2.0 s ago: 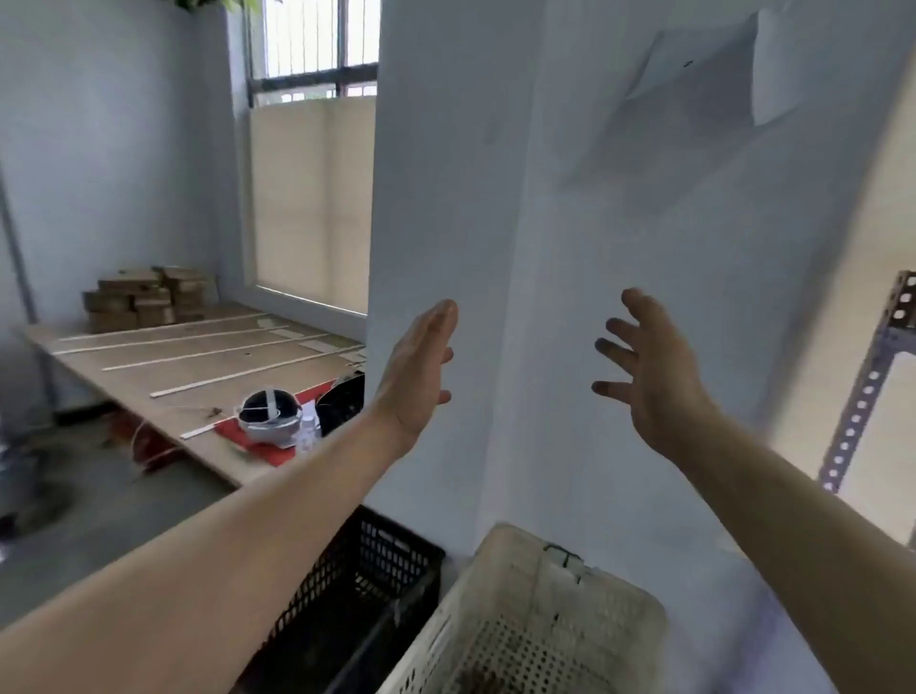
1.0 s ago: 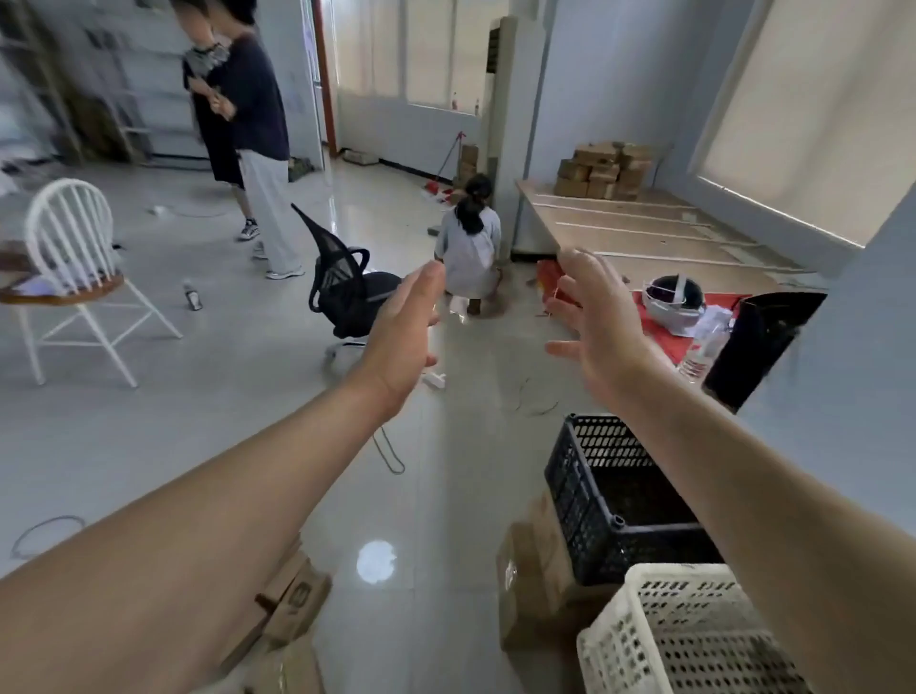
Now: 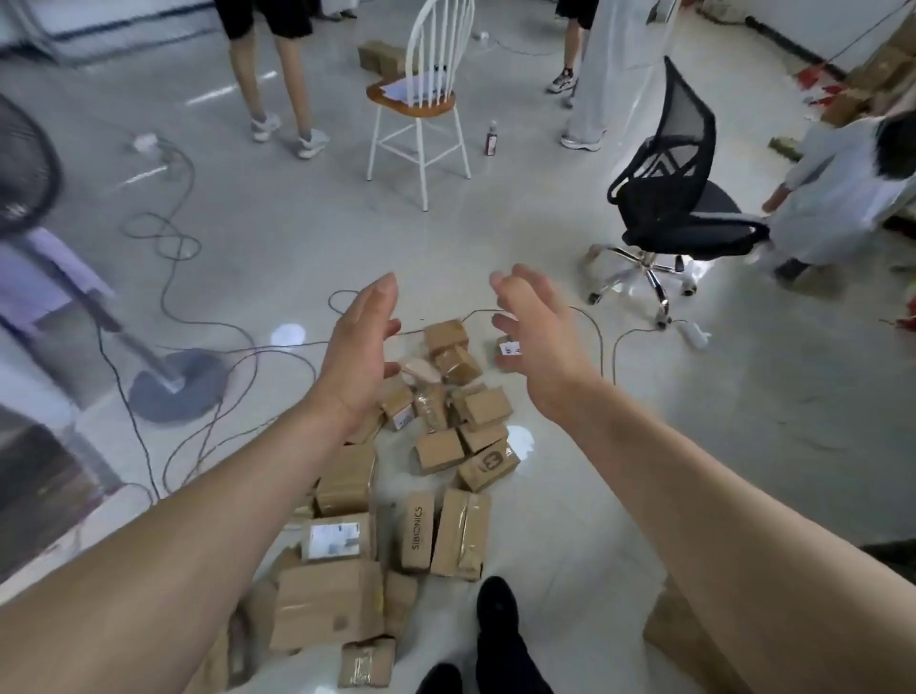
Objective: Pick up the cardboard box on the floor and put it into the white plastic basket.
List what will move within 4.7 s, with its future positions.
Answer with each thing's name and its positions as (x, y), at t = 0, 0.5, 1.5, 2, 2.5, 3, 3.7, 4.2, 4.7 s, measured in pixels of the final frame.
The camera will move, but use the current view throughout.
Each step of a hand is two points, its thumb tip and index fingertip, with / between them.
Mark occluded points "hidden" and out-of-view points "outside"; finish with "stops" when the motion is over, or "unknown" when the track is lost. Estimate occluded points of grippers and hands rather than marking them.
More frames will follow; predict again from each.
cardboard box with white and blue 7786 label: (461, 534) (461, 534) (461, 534) (457, 529) (470, 530) (475, 535) (532, 419) (776, 434) outside
left hand: (385, 277)/(397, 267) (333, 347)/(339, 350) (400, 500)/(406, 506) (422, 542)/(426, 559) (438, 547)/(449, 563) (443, 535)/(450, 548) (489, 384)/(484, 402) (748, 357)/(718, 374) outside
right hand: (490, 277)/(504, 264) (412, 332)/(422, 329) (429, 468)/(435, 460) (441, 496)/(445, 483) (498, 502)/(503, 513) (494, 501)/(496, 517) (598, 405)/(586, 423) outside/(850, 476) outside

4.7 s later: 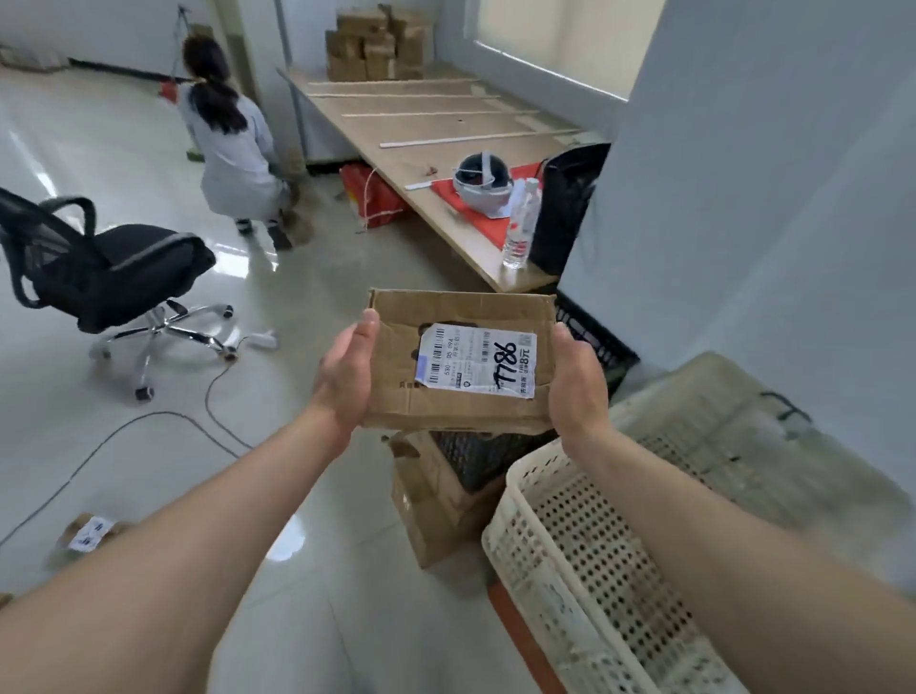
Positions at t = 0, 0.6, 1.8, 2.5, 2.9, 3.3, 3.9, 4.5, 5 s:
cardboard box with white and blue 7786 label: (459, 361) (725, 400) (777, 447) (703, 448) (696, 445) (707, 436) (698, 447) (698, 447) hidden
left hand: (373, 302)/(401, 325) (668, 294)/(670, 328) (756, 388)/(753, 401) (674, 456)/(678, 426) (671, 461)/(678, 439) (699, 458)/(701, 435) (732, 406)/(714, 376) (471, 372)/(438, 336) outside
right hand: (559, 320)/(529, 353) (891, 421)/(819, 434) (849, 470)/(815, 479) (723, 471)/(743, 483) (709, 474)/(718, 477) (729, 459)/(740, 470) (769, 397)/(786, 394) (516, 342)/(531, 309) outside/(45, 415)

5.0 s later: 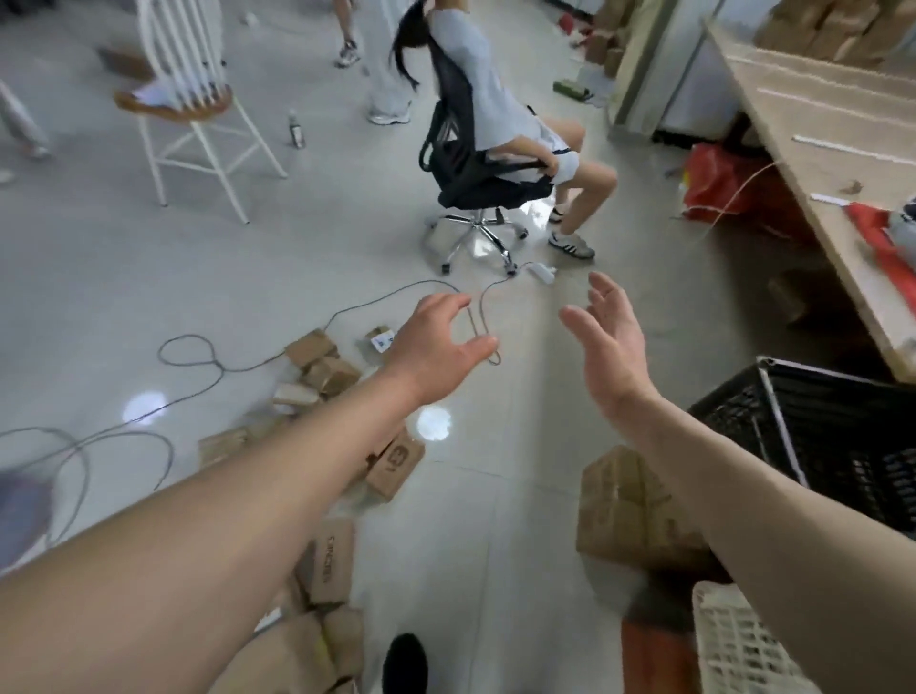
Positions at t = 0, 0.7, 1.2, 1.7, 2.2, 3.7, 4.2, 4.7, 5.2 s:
cardboard box with red and yellow tape: (279, 660) (279, 660) (279, 660) (279, 660) (255, 686) (257, 605) (229, 562) (289, 427) (594, 349)
left hand: (493, 334)/(468, 295) (100, 406)/(59, 397) (30, 589)/outside outside (201, 669)/outside (178, 642)/(198, 634) (132, 594)/(157, 592) (167, 419)/(209, 423) (570, 279)/(567, 307)
right hand: (559, 310)/(581, 270) (192, 333)/(206, 299) (103, 515)/(120, 474) (213, 643)/(231, 616) (250, 637)/(259, 632) (251, 556)/(259, 574) (237, 513)/(248, 528) (319, 373)/(326, 397) (750, 301)/(680, 339)

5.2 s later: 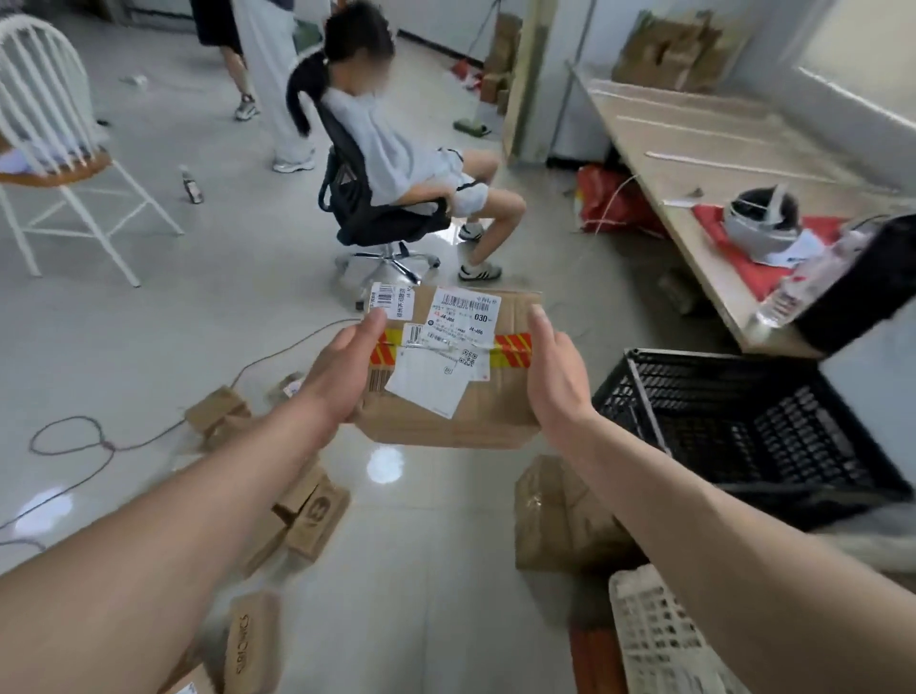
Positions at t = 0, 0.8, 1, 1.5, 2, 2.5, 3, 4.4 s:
cardboard box with red and yellow tape: (448, 365) (903, 441) outside outside outside outside (829, 660) (812, 669)
left hand: (375, 301)/(396, 328) outside outside outside outside outside (855, 645)/(867, 587) outside
right hand: (536, 301)/(508, 344) outside outside outside outside outside outside outside

